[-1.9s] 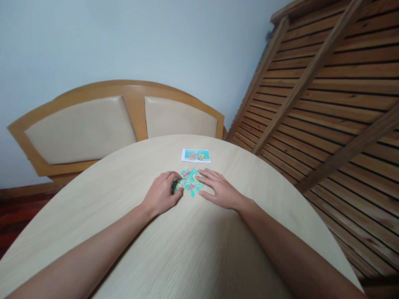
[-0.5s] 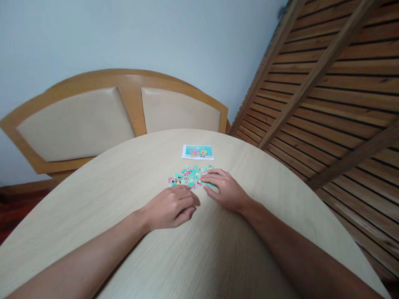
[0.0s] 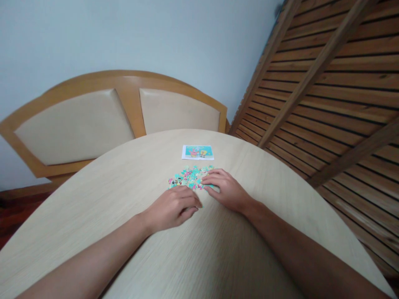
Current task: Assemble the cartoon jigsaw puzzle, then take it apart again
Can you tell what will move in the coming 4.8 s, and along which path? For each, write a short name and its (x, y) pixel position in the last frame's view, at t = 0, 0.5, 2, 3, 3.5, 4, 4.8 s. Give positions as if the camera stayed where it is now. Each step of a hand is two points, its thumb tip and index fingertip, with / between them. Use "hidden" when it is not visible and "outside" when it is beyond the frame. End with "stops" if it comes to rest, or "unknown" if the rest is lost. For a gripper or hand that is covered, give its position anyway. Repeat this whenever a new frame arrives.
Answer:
yellow-green jigsaw piece: hidden hidden hidden hidden hidden (202, 185) (197, 194)
left hand: (196, 208)/(201, 210) (195, 209)/(200, 205) (197, 206)/(199, 199) (198, 208)/(200, 200) (194, 202)/(199, 201) (192, 200)/(198, 197) (196, 203)/(195, 196)
right hand: (205, 187)/(200, 186) (205, 186)/(201, 178) (206, 186)/(202, 177) (205, 187)/(202, 180) (205, 187)/(202, 183) (204, 187)/(201, 185) (199, 195)/(195, 191)

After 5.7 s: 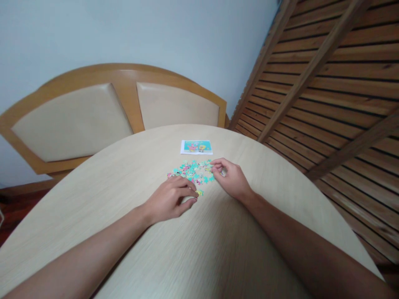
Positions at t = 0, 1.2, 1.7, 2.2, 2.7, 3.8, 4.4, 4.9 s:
left hand: (195, 200)/(199, 200) (181, 179)/(183, 172) (186, 186)/(191, 179) (193, 198)/(203, 189) (193, 197)/(201, 182) (194, 204)/(209, 201) (194, 197)/(203, 192) (192, 185)/(195, 180)
right hand: (214, 168)/(209, 165) (216, 170)/(209, 160) (226, 167)/(222, 159) (229, 168)/(225, 164) (212, 171)/(213, 163) (226, 167)/(220, 164) (222, 165)/(218, 158) (198, 186)/(197, 169)

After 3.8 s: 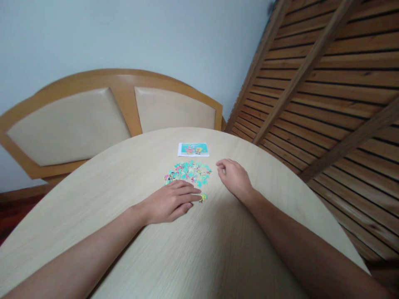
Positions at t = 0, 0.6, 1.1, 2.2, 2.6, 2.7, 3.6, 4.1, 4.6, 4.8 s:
turquoise and yellow jigsaw piece: hidden hidden hidden (190, 185) (190, 186) (191, 189) (191, 191) (191, 196) stops
left hand: (191, 205)/(206, 202) (191, 199)/(199, 193) (189, 187)/(192, 182) (187, 184)/(192, 183) (187, 186)/(194, 184) (188, 187)/(195, 186) (188, 189)/(193, 188) (190, 194)/(196, 195) stops
right hand: (222, 169)/(217, 166) (218, 167)/(215, 160) (194, 188)/(194, 171) (204, 175)/(201, 174) (210, 170)/(207, 169) (209, 170)/(206, 169) (199, 202)/(197, 193) stops

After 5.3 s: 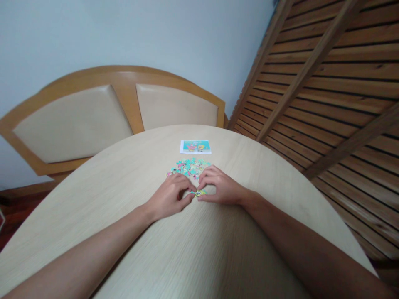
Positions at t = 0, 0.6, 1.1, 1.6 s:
left hand: (193, 194)/(197, 194) (195, 195)/(196, 197) (196, 201)/(201, 200) (196, 204)/(204, 202)
right hand: (198, 201)/(200, 193) (198, 196)/(200, 191) (215, 168)/(210, 167) (208, 172)/(206, 169)

